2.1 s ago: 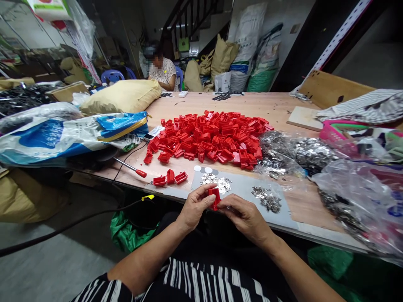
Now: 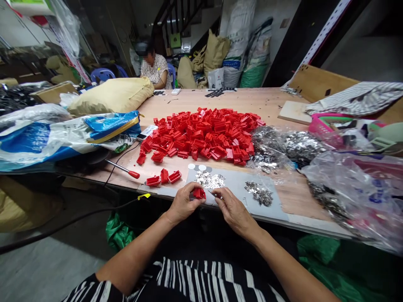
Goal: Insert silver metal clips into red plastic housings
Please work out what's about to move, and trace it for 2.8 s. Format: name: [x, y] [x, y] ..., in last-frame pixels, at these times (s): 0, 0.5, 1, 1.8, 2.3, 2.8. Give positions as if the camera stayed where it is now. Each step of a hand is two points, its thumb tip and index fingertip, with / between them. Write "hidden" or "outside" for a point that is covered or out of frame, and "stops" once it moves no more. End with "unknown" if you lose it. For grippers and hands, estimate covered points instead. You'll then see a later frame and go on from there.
thin metal tweezers: [216, 195] [212, 198] [212, 197] [233, 182] [226, 177] [230, 175]
left hand: [205, 200]/[204, 189] [199, 191]/[200, 192] [197, 190]/[202, 190] [175, 183]/[179, 183] [163, 158]/[157, 148] [166, 157]/[164, 151]
right hand: [217, 198]/[212, 194] [211, 201]/[203, 189] [211, 200]/[203, 189] [230, 183]/[229, 180] [224, 177]/[226, 178] [227, 176]/[228, 176]

